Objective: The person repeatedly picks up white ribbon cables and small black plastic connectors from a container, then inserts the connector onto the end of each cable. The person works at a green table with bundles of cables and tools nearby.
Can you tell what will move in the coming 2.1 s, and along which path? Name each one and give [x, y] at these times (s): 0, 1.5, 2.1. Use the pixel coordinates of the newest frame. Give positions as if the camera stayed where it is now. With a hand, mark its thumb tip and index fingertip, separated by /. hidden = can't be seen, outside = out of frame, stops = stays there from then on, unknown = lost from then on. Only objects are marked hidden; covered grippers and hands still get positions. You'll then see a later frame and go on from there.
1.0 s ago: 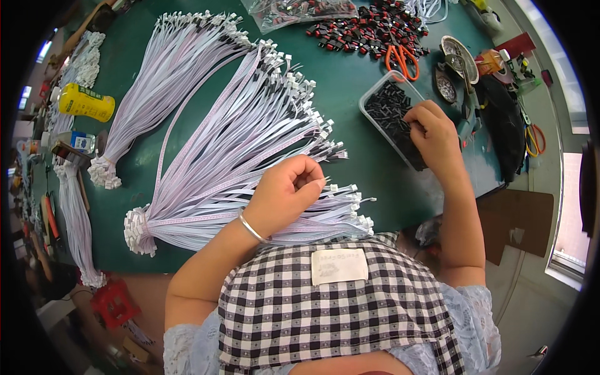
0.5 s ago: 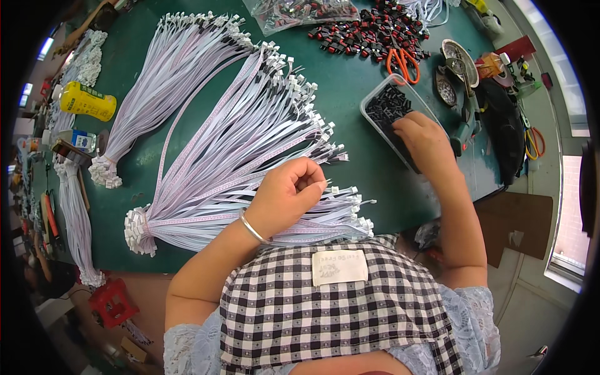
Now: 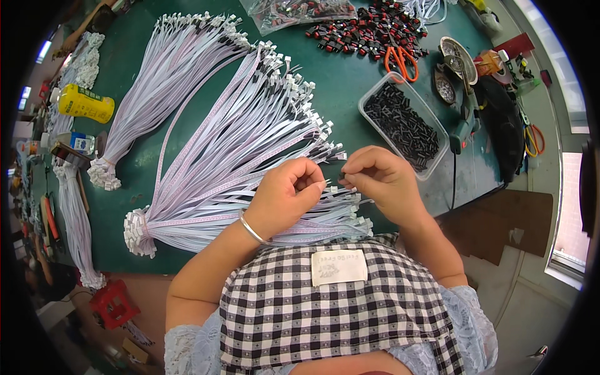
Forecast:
left hand: [320, 188]/[319, 184] [320, 187]/[319, 183] [306, 196]/[316, 175]
right hand: [348, 179]/[347, 170] [338, 182]/[338, 176] [337, 184]/[334, 175]

